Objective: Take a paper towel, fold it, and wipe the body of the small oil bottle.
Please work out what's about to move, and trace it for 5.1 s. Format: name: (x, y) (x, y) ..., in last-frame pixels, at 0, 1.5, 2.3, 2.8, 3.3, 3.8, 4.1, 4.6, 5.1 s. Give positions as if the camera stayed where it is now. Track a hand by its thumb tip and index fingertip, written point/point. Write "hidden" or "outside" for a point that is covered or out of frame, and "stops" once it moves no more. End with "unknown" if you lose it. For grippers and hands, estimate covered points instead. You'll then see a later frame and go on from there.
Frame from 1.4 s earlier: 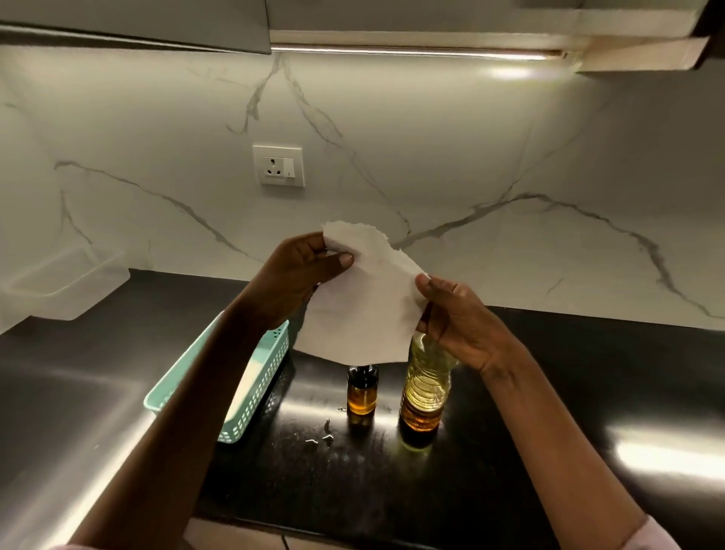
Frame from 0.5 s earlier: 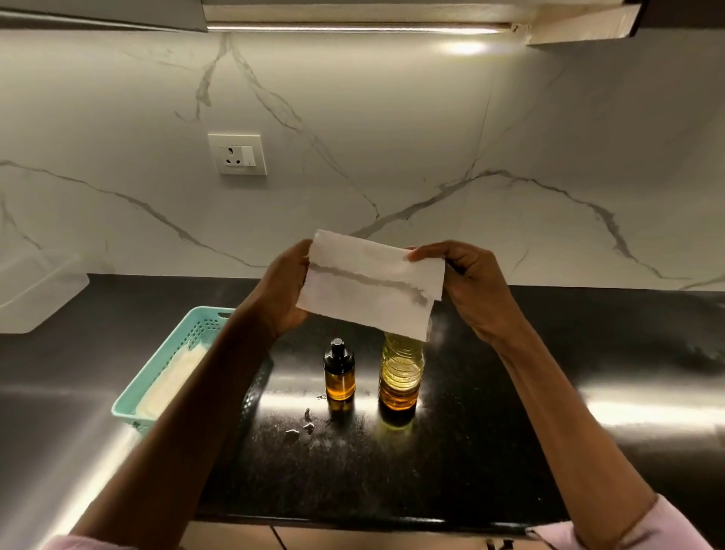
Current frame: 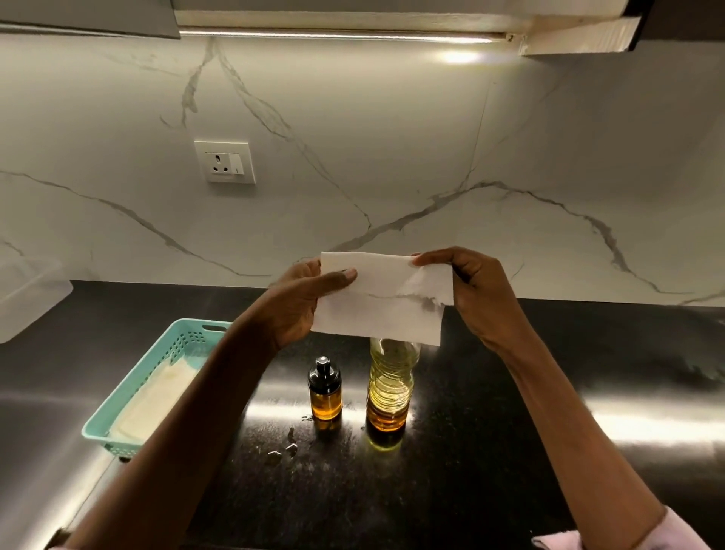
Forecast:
white paper towel: (382, 297) (371, 298) (382, 296) (365, 321) (351, 325) (319, 356) (316, 357) (328, 393) (330, 364)
left hand: (357, 270)/(364, 268) (339, 288)/(340, 252) (376, 310)/(377, 294) (345, 291)/(363, 300) (338, 334)/(340, 316) (306, 354)/(311, 341) (300, 358)/(302, 345) (323, 393)/(320, 376) (328, 374)/(324, 361)
right hand: (430, 272)/(418, 259) (418, 313)/(399, 292) (379, 284)/(381, 274) (378, 300)/(366, 294) (353, 328)/(352, 312) (330, 352)/(319, 334) (315, 364)/(313, 336) (330, 394)/(330, 379) (338, 362)/(336, 351)

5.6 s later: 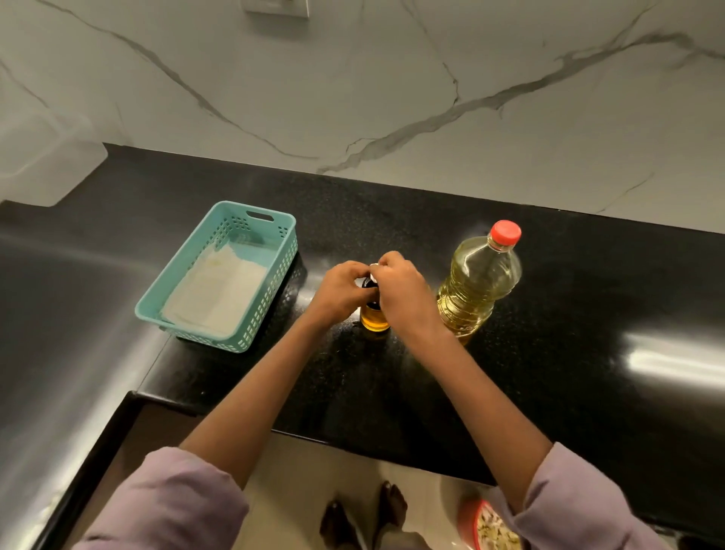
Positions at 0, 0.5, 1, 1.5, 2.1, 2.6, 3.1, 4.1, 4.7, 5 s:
white paper towel: (375, 269) (372, 271) (384, 282) (384, 276) (375, 272) (367, 269) (389, 279) (392, 276) (383, 291) (367, 292)
left hand: (384, 294)/(378, 289) (379, 294)/(379, 293) (387, 292)/(385, 281) (381, 292)/(383, 285) (368, 291)/(367, 286) (387, 294)/(382, 283) (387, 293)/(385, 271) (386, 295)/(387, 279) (372, 279)/(381, 267) (377, 275)/(372, 274)
right hand: (380, 282)/(372, 269) (375, 287)/(366, 273) (392, 283)/(389, 265) (387, 272)/(375, 273) (361, 276)/(352, 273) (382, 263)/(364, 268) (394, 279)/(386, 282) (399, 279)/(390, 287) (382, 304)/(381, 291) (374, 307)/(371, 290)

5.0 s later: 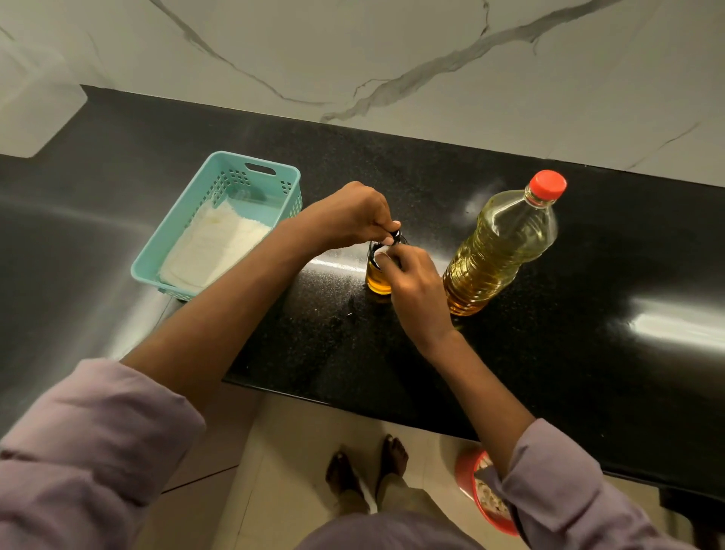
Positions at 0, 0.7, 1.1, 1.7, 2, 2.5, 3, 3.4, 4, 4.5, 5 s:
white paper towel: (382, 254) (399, 224) (398, 227) (410, 255) (415, 253) (405, 268) (396, 282) (393, 292) (393, 276) (388, 270) (383, 269)
small oil bottle with black top: (382, 269) (386, 265) (386, 267) (386, 272) (385, 276) (384, 289) (372, 291) (371, 291) (368, 289) (370, 286) (359, 279)
left hand: (394, 235)/(387, 234) (392, 239)/(392, 234) (391, 239)/(386, 236) (394, 242)/(393, 240) (387, 248)/(394, 242) (397, 265)/(402, 245) (378, 269)/(391, 250) (374, 269)/(388, 251) (368, 279)/(370, 227) (383, 272)/(372, 257) (363, 276)/(372, 254)
right hand: (389, 270)/(386, 252) (404, 226)/(389, 234) (410, 240)/(391, 233) (408, 272)/(404, 251) (424, 255)/(421, 237) (398, 251)/(380, 250) (398, 284)/(386, 276) (397, 292)/(385, 282) (386, 278)/(374, 266) (383, 282)/(368, 281) (387, 275)/(374, 257)

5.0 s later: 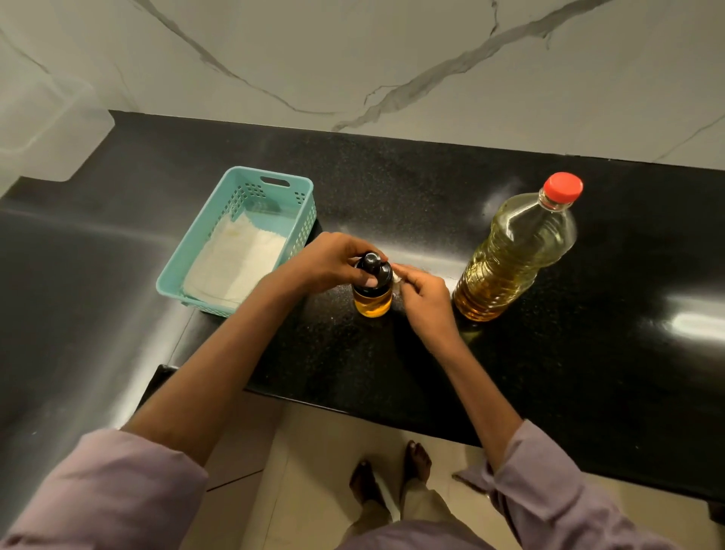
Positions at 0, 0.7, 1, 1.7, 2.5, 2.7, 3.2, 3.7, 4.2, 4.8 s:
white paper towel: (397, 276) (398, 291) (399, 298) (398, 268) (397, 268) (390, 263) (397, 293) (395, 281) (393, 277) (390, 273)
left hand: (376, 284)/(384, 262) (373, 283)/(391, 261) (363, 270)/(389, 227) (388, 262)/(376, 245) (371, 274)/(388, 257) (365, 275)/(387, 259) (365, 271)/(386, 254) (363, 278)/(386, 263) (361, 282)/(388, 269) (361, 284)/(386, 273)
right hand: (400, 281)/(387, 264) (384, 280)/(373, 281) (402, 295)/(392, 276) (399, 264)/(393, 255) (398, 270)/(391, 259) (387, 271)/(375, 266) (401, 292)/(398, 272) (385, 269)/(376, 270) (375, 280)/(367, 284) (400, 275)/(387, 265)

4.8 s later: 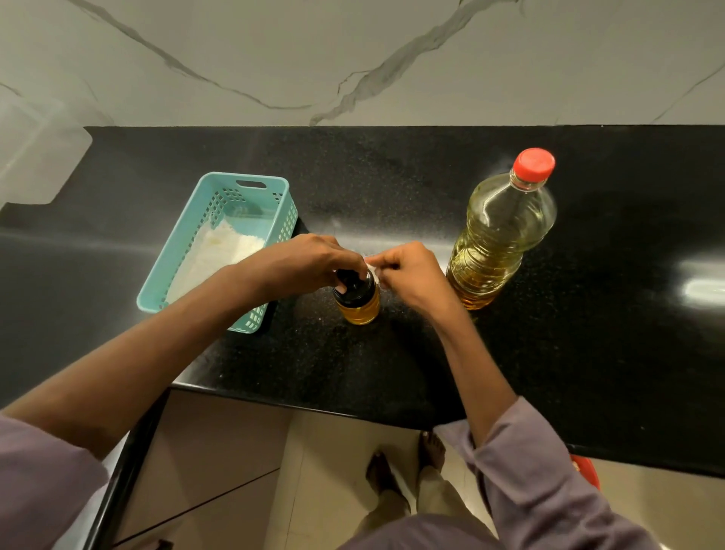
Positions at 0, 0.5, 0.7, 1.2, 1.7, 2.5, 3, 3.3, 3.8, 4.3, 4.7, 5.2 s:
white paper towel: (373, 270) (379, 291) (381, 299) (397, 283) (375, 263) (383, 283) (370, 314) (363, 314) (348, 313) (343, 312) (339, 311) (376, 296)
small oil bottle with black top: (358, 296) (357, 295) (356, 296) (358, 285) (358, 282) (359, 296) (342, 286) (344, 270) (343, 270) (344, 273) (353, 269) (338, 257)
left hand: (341, 285)/(366, 272) (341, 281)/(367, 267) (341, 281)/(366, 267) (365, 304)/(321, 236) (383, 292)/(359, 262) (383, 305)/(360, 279) (366, 287)/(338, 265) (361, 260)/(337, 247) (366, 263)/(341, 245) (367, 267)/(344, 254) (378, 267)/(350, 241) (364, 249)/(338, 228)
right hand: (382, 272)/(368, 262) (381, 281)/(368, 282) (389, 299)/(375, 296) (397, 283)/(390, 274) (380, 266)/(374, 249) (388, 285)/(374, 268) (369, 311)/(376, 309) (374, 294)/(370, 284) (355, 307)/(355, 295) (372, 282)/(368, 272) (341, 305)/(340, 298) (378, 282)/(376, 277)

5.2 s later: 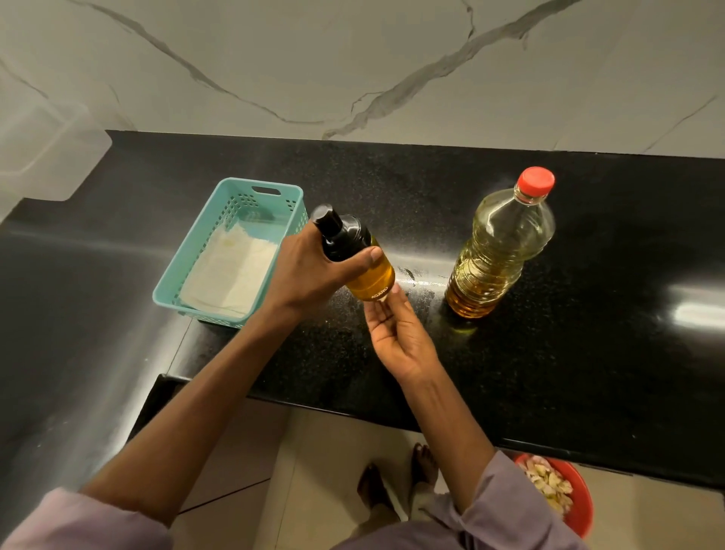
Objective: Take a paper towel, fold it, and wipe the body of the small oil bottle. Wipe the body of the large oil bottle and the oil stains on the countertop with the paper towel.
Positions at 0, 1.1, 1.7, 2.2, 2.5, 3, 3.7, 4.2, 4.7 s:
white paper towel: (384, 298) (386, 313) (403, 309) (398, 300) (403, 300) (556, 150) (525, 155) (548, 194) hidden
small oil bottle with black top: (356, 255) (324, 254) (339, 226) (335, 232) stops
left hand: (378, 251)/(353, 232) (347, 247)/(317, 227) (362, 222)/(331, 213) (357, 231)/(329, 217) (364, 234)/(312, 212) (519, 218)/(472, 168) (559, 190)/(527, 174) (543, 189)/(530, 159) (537, 189)/(533, 171)
right hand: (386, 285)/(384, 280) (388, 310)/(383, 302) (406, 307)/(405, 294) (399, 299)/(400, 285) (405, 297)/(398, 287) (562, 144)/(557, 120) (525, 148)/(520, 138) (545, 199)/(540, 182) (519, 190)/(508, 176)

